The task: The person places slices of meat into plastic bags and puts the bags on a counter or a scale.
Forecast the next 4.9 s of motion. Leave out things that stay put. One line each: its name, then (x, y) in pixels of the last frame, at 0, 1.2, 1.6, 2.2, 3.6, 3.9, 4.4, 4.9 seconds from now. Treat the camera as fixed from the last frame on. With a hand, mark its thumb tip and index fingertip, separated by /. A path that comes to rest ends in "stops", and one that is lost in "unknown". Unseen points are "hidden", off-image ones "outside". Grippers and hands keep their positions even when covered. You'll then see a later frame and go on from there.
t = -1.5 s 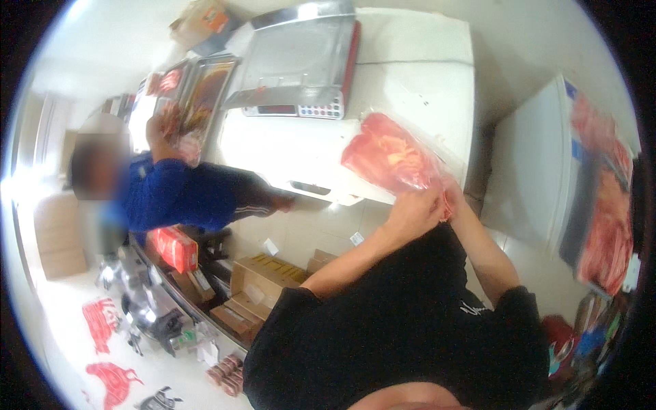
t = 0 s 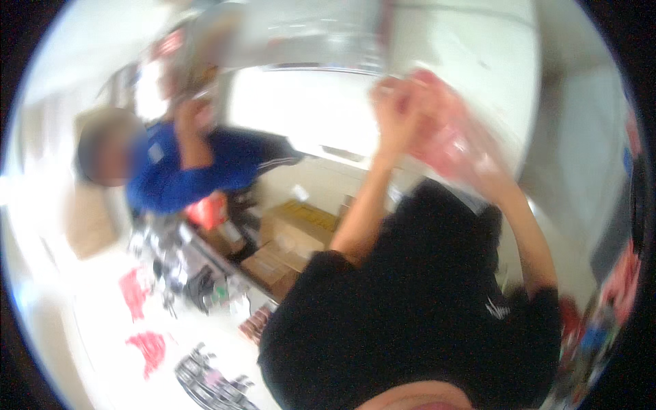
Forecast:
clear plastic bag of sliced meat: (443, 128) (445, 127) (448, 6) outside outside stops
left hand: (424, 101)/(416, 89) (386, 113)/(370, 101) (386, 106)/(374, 95) (386, 107)/(376, 100) (509, 165)/(516, 145) (498, 160)/(508, 140) stops
right hand: (464, 153)/(462, 124) (459, 138)/(448, 114) (457, 8)/outside (440, 10)/outside (609, 237)/(612, 224) unknown

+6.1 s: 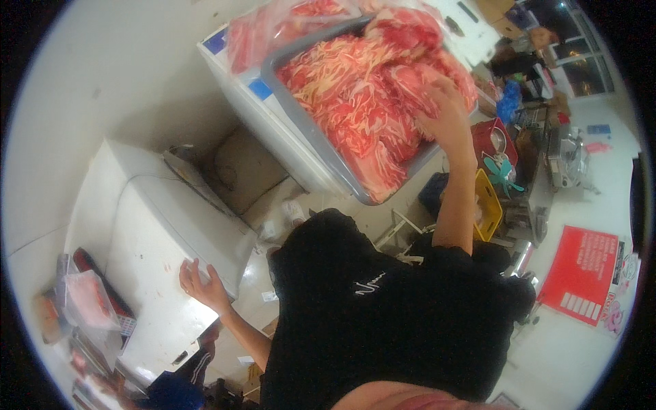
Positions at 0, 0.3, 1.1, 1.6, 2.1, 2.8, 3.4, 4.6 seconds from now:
right hand: (422, 111)/(424, 87) (427, 109)/(428, 82) (449, 94)/(442, 84) (436, 90)/(438, 73) (446, 75)/(448, 51) (419, 72)/(416, 58) (446, 75)/(442, 52) (382, 90)/(365, 60)

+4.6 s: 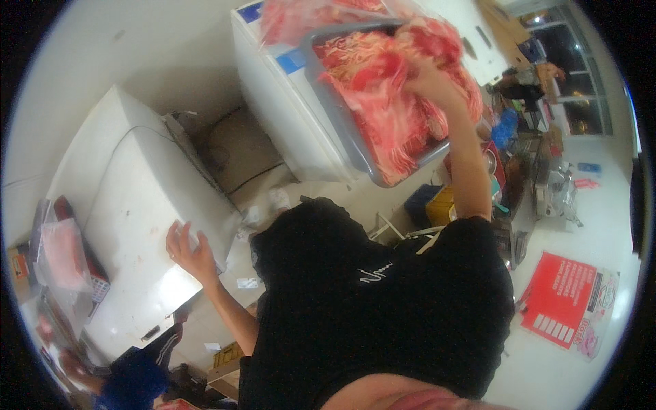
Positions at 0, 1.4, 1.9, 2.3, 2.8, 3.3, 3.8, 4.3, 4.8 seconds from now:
right hand: (404, 85)/(393, 56) (438, 49)/(437, 32) (373, 111)/(398, 88) (372, 110)/(397, 92) (373, 110)/(394, 94) (374, 111)/(382, 98) (381, 117)/(380, 96) (374, 120)/(406, 82) (378, 126)/(385, 116)

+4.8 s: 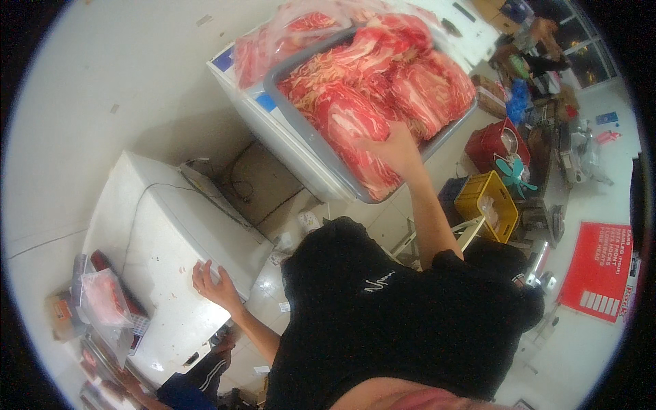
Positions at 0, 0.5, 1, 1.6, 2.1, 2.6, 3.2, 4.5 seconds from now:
stack of marbled meat slices: (354, 125) (352, 131) (364, 132) (370, 128) (375, 124) (418, 93) (399, 10) (178, 268)
left hand: (218, 270)/(209, 263) (219, 271)/(209, 264) (228, 264)/(216, 255) (227, 258)/(217, 252) (223, 260)/(214, 255) (351, 124)/(313, 77) (385, 38)/(383, 28) (188, 272)/(186, 262)
right hand: (360, 143)/(368, 130) (365, 135)/(373, 125) (364, 124)/(369, 110) (294, 111)/(290, 106) (398, 84)/(374, 88) (445, 97)/(422, 85) (425, 58)/(419, 44) (336, 109)/(336, 100)

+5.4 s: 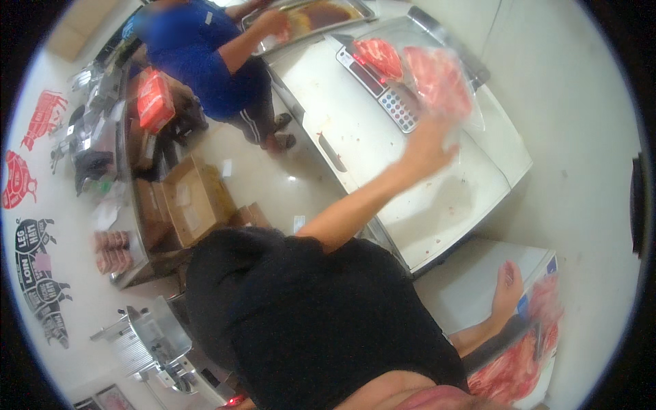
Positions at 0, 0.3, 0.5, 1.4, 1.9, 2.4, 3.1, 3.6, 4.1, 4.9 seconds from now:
stack of marbled meat slices: (486, 360) (486, 360) (486, 360) (486, 360) (486, 358) (488, 357) (499, 376) (494, 395) (481, 384) (468, 370)
left hand: (455, 145)/(453, 123) (461, 255)/(470, 244) (458, 271)/(467, 262) (453, 315)/(461, 312) (444, 306)/(451, 303) (438, 305)/(446, 300) (441, 312)/(450, 307) (476, 374)/(478, 373) (500, 378)/(500, 378) (478, 378)/(480, 377)
right hand: (504, 269)/(509, 261) (505, 283)/(511, 276) (516, 331)/(527, 325) (495, 359)/(498, 364) (498, 354)/(504, 358) (500, 358)/(501, 360) (501, 390)/(518, 388) (502, 407)/(519, 402) (486, 395)/(503, 391) (498, 381)/(498, 375)

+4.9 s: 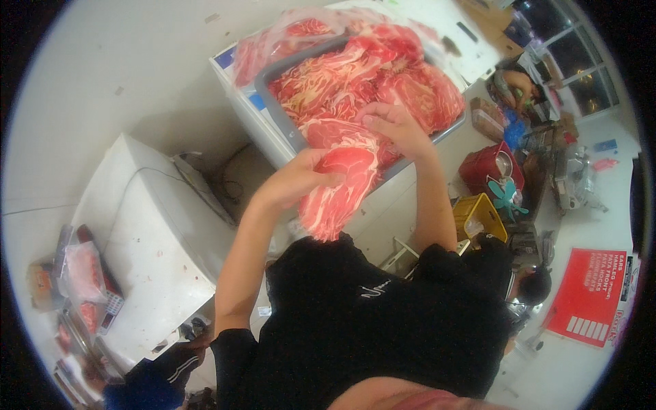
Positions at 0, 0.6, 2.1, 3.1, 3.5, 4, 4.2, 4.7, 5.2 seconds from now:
stack of marbled meat slices: (338, 190) (330, 157) (221, 167) (87, 308) (88, 316) stops
left hand: (345, 177)/(352, 163) (310, 142)/(313, 123) (199, 168)/(192, 147) (75, 312)/(72, 308) (92, 339)/(89, 341) (153, 285)/(149, 284) (171, 284)/(169, 281) (195, 247)/(194, 246) (214, 235)/(212, 234)
right hand: (366, 119)/(358, 119) (399, 81)/(396, 70) (379, 93)/(376, 77) (209, 189)/(199, 180) (192, 197)/(184, 188) (179, 232)/(171, 222) (203, 241)/(194, 230) (359, 154)/(351, 134) (379, 132)/(368, 118)

